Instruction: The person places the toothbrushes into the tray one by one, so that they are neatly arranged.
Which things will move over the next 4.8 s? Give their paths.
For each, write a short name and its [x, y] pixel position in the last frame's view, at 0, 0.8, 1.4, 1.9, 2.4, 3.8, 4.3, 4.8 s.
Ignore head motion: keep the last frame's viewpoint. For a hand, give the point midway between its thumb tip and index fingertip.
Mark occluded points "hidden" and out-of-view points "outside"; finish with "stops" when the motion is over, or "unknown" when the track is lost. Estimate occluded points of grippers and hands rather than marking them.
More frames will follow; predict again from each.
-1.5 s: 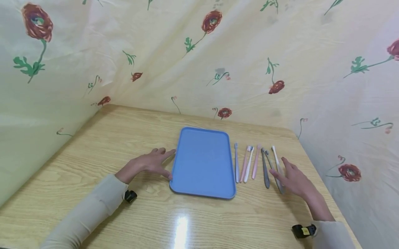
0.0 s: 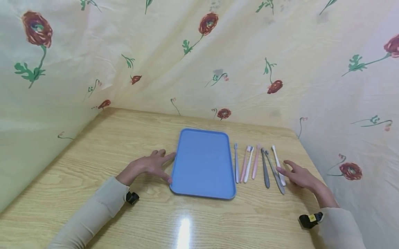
white toothbrush: [278, 165] [278, 165] [278, 165] [279, 165] [281, 165] [285, 163] [279, 152] [267, 143]
right hand: [289, 165] [288, 165] [284, 165] [285, 165] [285, 165] [289, 162] [283, 152] [270, 144]

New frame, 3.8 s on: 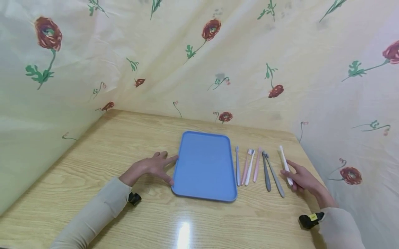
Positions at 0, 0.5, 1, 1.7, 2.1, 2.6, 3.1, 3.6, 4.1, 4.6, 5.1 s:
white toothbrush: [286, 165] [280, 155] [268, 146] [242, 143] [229, 144] [215, 150] [205, 153] [196, 156] [190, 157] [188, 156] [186, 158]
right hand: [290, 165] [284, 155] [271, 146] [245, 143] [232, 144] [218, 149] [208, 153] [199, 157] [193, 157] [191, 156] [188, 158]

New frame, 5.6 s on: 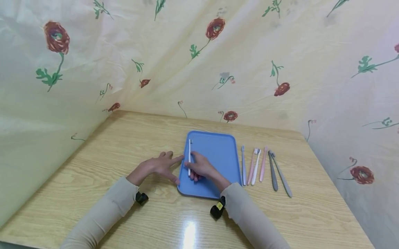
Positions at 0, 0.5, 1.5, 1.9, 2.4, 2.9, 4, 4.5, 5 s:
right hand: [194, 157] [191, 158] [202, 151] [217, 145] [240, 140] [255, 138] [283, 146] [288, 153] [289, 161]

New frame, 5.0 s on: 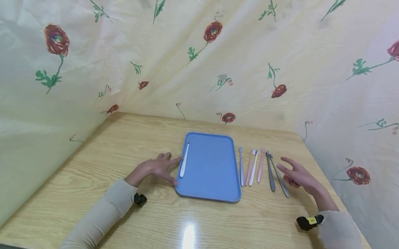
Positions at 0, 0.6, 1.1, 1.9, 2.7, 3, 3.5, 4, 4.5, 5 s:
light gray toothbrush: [279, 176] [279, 176] [280, 177] [280, 177] [281, 174] [280, 169] [270, 160] [259, 153] [244, 148] [233, 144]
right hand: [286, 161] [284, 170] [283, 172] [284, 172] [285, 169] [283, 164] [273, 155] [262, 148] [247, 142] [237, 139]

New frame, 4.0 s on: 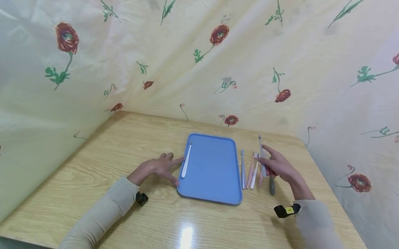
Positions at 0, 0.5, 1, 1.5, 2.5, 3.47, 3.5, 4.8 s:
light gray toothbrush: [262, 156] [247, 150] [236, 147] [221, 146] [202, 150] [196, 157] [196, 157] [194, 161]
right hand: [265, 152] [250, 145] [240, 142] [226, 141] [205, 144] [200, 151] [200, 152] [200, 155]

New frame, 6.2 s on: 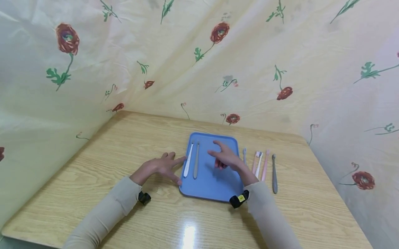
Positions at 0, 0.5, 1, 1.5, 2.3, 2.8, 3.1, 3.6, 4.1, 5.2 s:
right hand: [216, 146] [226, 142] [238, 140] [254, 141] [272, 148] [279, 153] [280, 157] [282, 165] [281, 169] [279, 170]

